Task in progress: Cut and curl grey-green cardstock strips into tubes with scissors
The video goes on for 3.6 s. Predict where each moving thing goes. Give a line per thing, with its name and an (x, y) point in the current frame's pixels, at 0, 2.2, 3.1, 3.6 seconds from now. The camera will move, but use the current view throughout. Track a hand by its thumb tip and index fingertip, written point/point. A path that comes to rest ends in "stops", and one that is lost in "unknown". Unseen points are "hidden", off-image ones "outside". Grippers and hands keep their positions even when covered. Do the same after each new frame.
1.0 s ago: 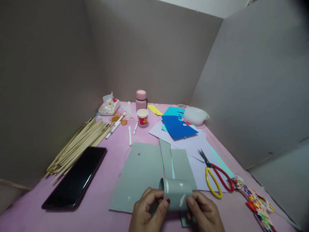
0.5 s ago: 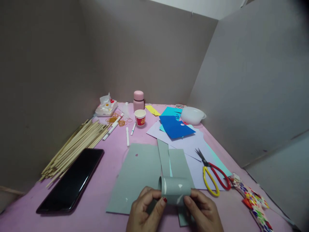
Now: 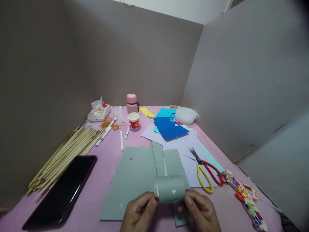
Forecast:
grey-green cardstock strip with white marks: (169, 188) (172, 196) (169, 191) (166, 195)
right hand: (185, 196)/(179, 205) (184, 192)/(184, 190) (178, 200)/(178, 208) (174, 200)/(168, 203)

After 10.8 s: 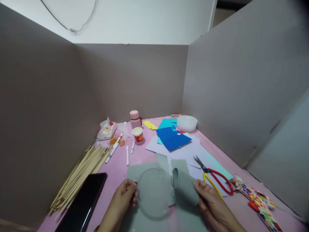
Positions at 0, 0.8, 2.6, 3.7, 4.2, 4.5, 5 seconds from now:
grey-green cardstock strip with white marks: (185, 187) (169, 192) (169, 192) (181, 180) (169, 195) stops
clear round plastic lid: (154, 192) (151, 195) (151, 192) (146, 186) (151, 197) (150, 188) (150, 188)
left hand: (140, 180)/(135, 189) (137, 188)/(134, 193) (152, 213)/(154, 199) (130, 187)/(135, 176) (141, 192)/(139, 179) (160, 198)/(161, 199) (161, 192)/(157, 208)
right hand: (192, 183)/(193, 191) (171, 185)/(177, 196) (173, 185)/(178, 195) (188, 175)/(190, 183) (173, 185)/(178, 197) (171, 186)/(176, 197) (174, 187)/(179, 199)

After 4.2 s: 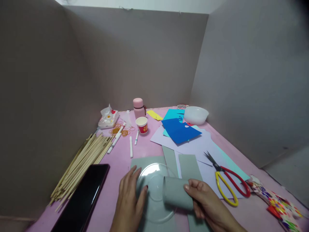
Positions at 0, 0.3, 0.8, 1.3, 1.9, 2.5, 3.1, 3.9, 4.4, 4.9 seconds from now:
plain grey-green cardstock strip: (190, 169) (190, 169) (190, 169) (190, 169) (196, 189) (193, 189) (191, 179) (199, 196) (205, 193) (167, 164)
clear round plastic lid: (156, 191) (153, 183) stops
left hand: (146, 187)/(144, 173) (168, 197)/(169, 197) (170, 189)/(164, 206) (169, 188)/(164, 204) (169, 189)/(164, 204) (169, 190)/(165, 205) (169, 189)/(165, 204) (170, 190)/(166, 204) (170, 191)/(166, 205) (169, 192)/(166, 206)
right hand: (183, 183)/(188, 195) (181, 184)/(185, 195) (184, 186)/(189, 198) (196, 172)/(196, 181) (199, 173)/(200, 161) (196, 173)/(193, 162) (188, 170)/(191, 159) outside/(194, 204) (225, 215)/(213, 212) (178, 155)/(179, 156)

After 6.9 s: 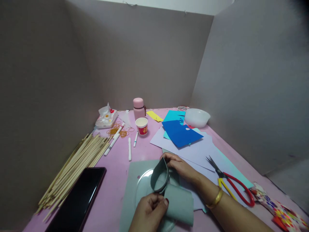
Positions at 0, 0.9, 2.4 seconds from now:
plain grey-green cardstock strip: (160, 175) (160, 179) (167, 173)
right hand: (169, 168)/(163, 165) (164, 174)/(156, 174) (171, 171)/(165, 169)

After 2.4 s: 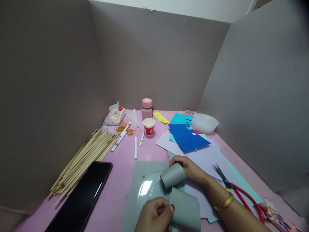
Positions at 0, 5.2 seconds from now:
plain grey-green cardstock strip: (173, 175) (174, 206)
right hand: (177, 174)/(171, 171) (214, 180)/(208, 176)

